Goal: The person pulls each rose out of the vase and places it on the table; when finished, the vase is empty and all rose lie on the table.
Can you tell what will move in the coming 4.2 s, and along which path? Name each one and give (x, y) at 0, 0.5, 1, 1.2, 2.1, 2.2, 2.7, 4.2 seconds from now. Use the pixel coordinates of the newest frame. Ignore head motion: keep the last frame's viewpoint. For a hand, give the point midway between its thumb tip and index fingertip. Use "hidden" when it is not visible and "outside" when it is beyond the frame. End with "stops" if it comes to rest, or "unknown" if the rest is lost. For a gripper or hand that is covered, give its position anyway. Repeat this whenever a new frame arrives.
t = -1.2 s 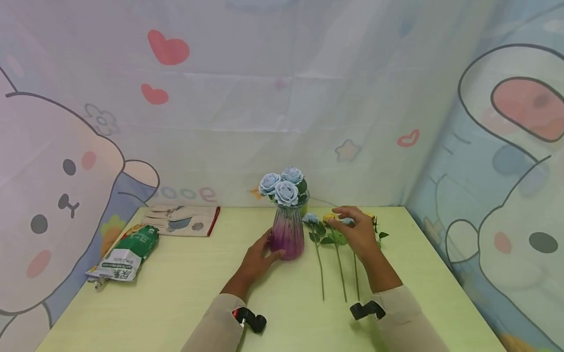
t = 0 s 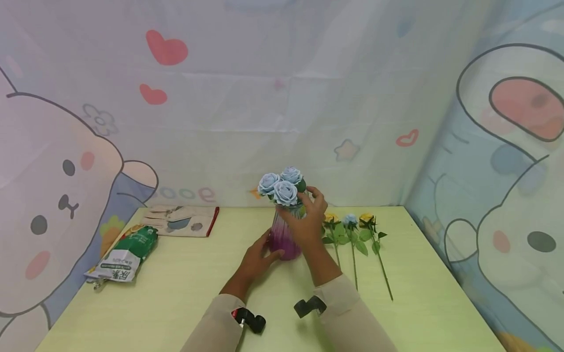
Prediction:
light blue rose: (285, 194) (291, 185) (315, 173) (317, 172) (320, 167) (321, 168) (336, 166) (392, 177)
right hand: (282, 200) (288, 193) (306, 180) (307, 177) (309, 182) (310, 184) (314, 184) (339, 183)

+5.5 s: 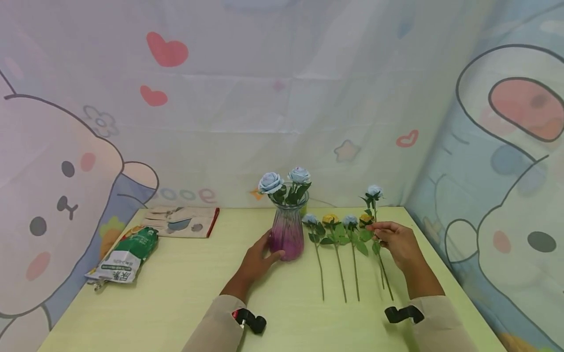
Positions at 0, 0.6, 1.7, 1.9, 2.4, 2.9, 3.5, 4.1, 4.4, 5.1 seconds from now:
light blue rose: (374, 194) (388, 207) (384, 223) stops
light blue rose: (300, 176) (300, 176) (300, 176) (300, 176) (300, 176) (300, 176) (300, 176) (295, 176) (293, 176) (321, 164)
right hand: (365, 223) (383, 237) (389, 244) (391, 240) (354, 222) (324, 204) (300, 189) (296, 185) (289, 187) (307, 174)

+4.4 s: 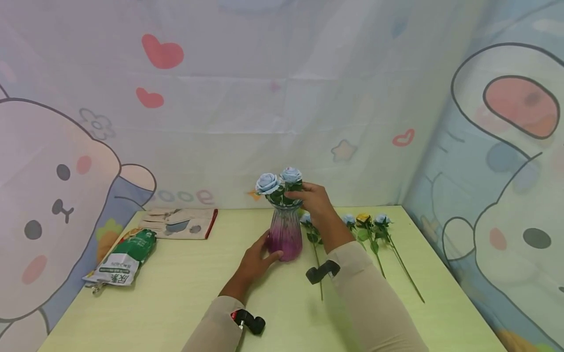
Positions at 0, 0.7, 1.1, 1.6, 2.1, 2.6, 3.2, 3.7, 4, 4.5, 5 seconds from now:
light blue rose: (291, 176) (318, 164) (332, 158) (328, 159) (335, 157) (354, 157) (387, 175) (369, 172) (373, 182) (394, 200) (397, 214)
right hand: (286, 187) (305, 174) (314, 166) (306, 188) (304, 190) (312, 184) (341, 185) (348, 197) (364, 214) (391, 230) (399, 241)

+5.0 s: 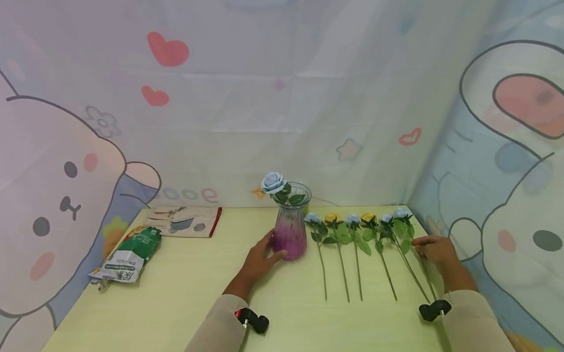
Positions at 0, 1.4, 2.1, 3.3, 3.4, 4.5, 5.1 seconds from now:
light blue rose: (273, 183) (273, 183) (273, 183) (271, 179) (266, 176) (233, 167) (231, 159)
left hand: (279, 236) (277, 231) (275, 206) (274, 187) (270, 182) (262, 180) (264, 182)
right hand: (404, 241) (324, 222) (298, 233) (294, 239) stops

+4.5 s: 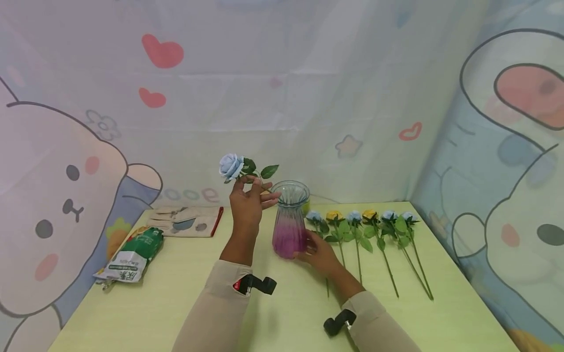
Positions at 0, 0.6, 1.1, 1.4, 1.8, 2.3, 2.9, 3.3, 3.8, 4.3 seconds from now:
light blue rose: (232, 166) (230, 159) (216, 156) (206, 158) (187, 156) (173, 163) (183, 176) (214, 187) (240, 205) (258, 212)
left hand: (261, 179) (263, 181) (257, 177) (253, 176) (238, 173) (225, 179) (224, 194) (240, 213) (252, 232) (259, 236)

